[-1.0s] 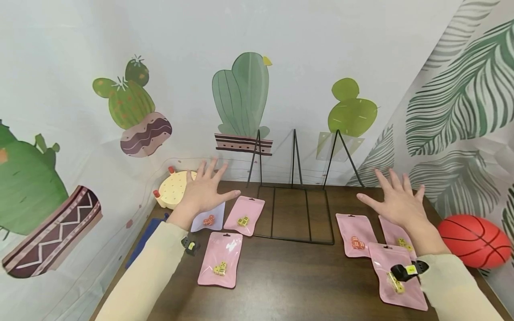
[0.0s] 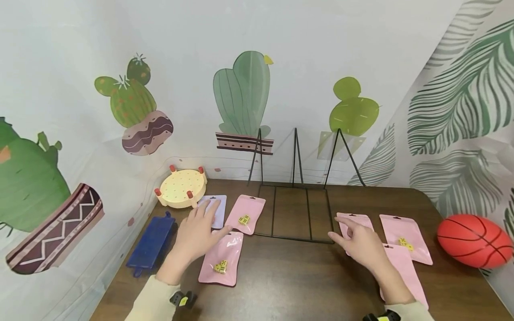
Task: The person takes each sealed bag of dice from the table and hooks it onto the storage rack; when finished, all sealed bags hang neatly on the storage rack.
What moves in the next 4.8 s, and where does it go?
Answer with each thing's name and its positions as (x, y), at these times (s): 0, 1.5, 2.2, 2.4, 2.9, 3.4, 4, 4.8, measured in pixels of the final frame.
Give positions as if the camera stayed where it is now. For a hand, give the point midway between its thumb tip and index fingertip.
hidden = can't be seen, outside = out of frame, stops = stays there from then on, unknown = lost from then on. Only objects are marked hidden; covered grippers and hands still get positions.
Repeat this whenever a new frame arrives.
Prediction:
pink bag of yellow dice: (222, 259) (219, 265) (228, 252) (235, 241) (245, 222) (246, 210) (248, 206) (254, 176)
left hand: (225, 215) (217, 250) (224, 246) (226, 238) (234, 219) (236, 207) (239, 201) (246, 175)
right hand: (334, 226) (326, 243) stops

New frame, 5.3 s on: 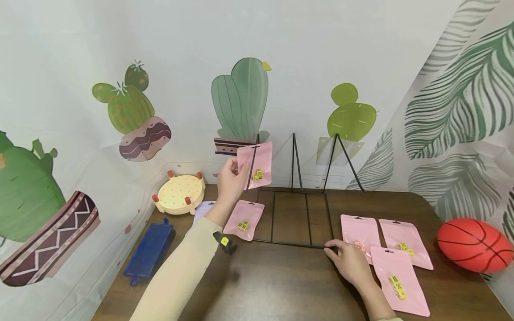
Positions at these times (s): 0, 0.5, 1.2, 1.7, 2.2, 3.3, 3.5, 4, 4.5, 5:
lavender bag of orange dice: (202, 211) (202, 211) (202, 211) (202, 211) (202, 211) (212, 224) (211, 224) (205, 218) (212, 214) (231, 219)
left hand: (247, 164) (247, 164) (225, 193) (209, 216) (207, 222) (203, 220) (201, 221) (195, 221) (199, 219) (212, 223)

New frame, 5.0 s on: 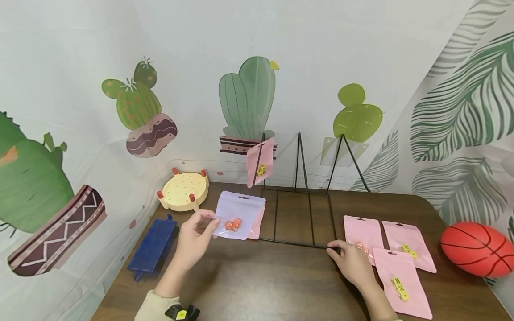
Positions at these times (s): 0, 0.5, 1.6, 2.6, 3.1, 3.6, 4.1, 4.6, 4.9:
lavender bag of orange dice: (239, 216) (248, 212) (257, 188) (259, 172) stops
left hand: (217, 221) (227, 215) (241, 195) (245, 188) (239, 202) (244, 214) (244, 216) (241, 217) (244, 222)

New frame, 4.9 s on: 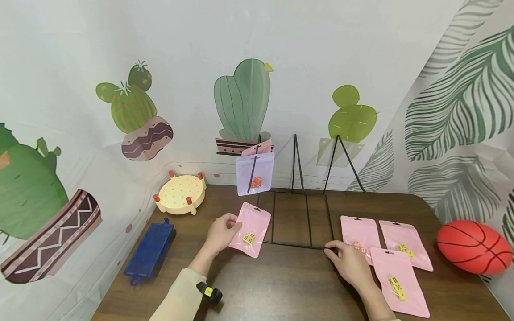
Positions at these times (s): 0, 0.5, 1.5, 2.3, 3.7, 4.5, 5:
pink bag of yellow dice: (250, 230) (265, 230) (295, 212) (296, 198) (293, 161) stops
left hand: (241, 224) (253, 229) (279, 214) (282, 201) (285, 167) (283, 196) (272, 222)

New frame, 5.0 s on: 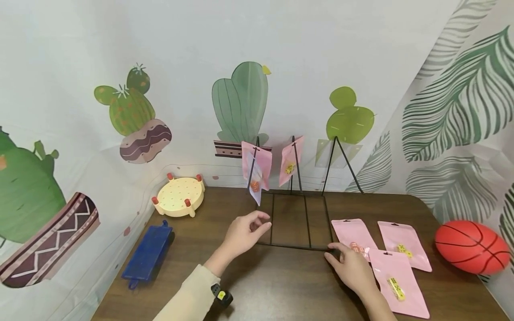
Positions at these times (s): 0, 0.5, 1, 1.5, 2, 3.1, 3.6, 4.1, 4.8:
pink bag of yellow dice: (398, 283) (398, 283) (398, 283) (395, 282) (400, 284) (392, 278) (377, 260) (340, 244) (308, 224)
left hand: (270, 223) (259, 242) stops
right hand: (328, 251) (365, 252) (403, 270) (406, 276) (410, 279) (407, 274) (389, 261) (355, 244) (325, 223)

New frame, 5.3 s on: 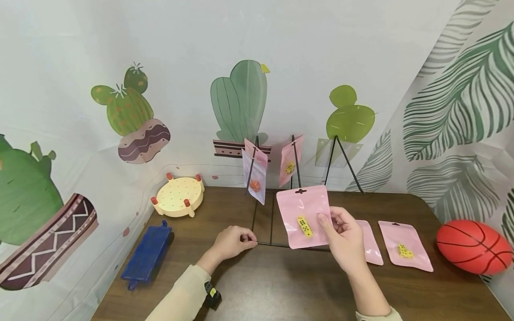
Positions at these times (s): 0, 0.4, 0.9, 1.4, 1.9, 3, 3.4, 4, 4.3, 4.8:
pink bag of yellow dice: (305, 217) (303, 204) (299, 183) (296, 180) stops
pink bag of orange dice: (369, 242) (369, 242) (369, 242) (369, 242) (369, 242) (357, 240) (358, 243) (359, 247) (359, 244) (362, 233)
right hand: (321, 215) (318, 203) (314, 183) (312, 189) (332, 209) (361, 236) (365, 238) (370, 239) (371, 235) (373, 230)

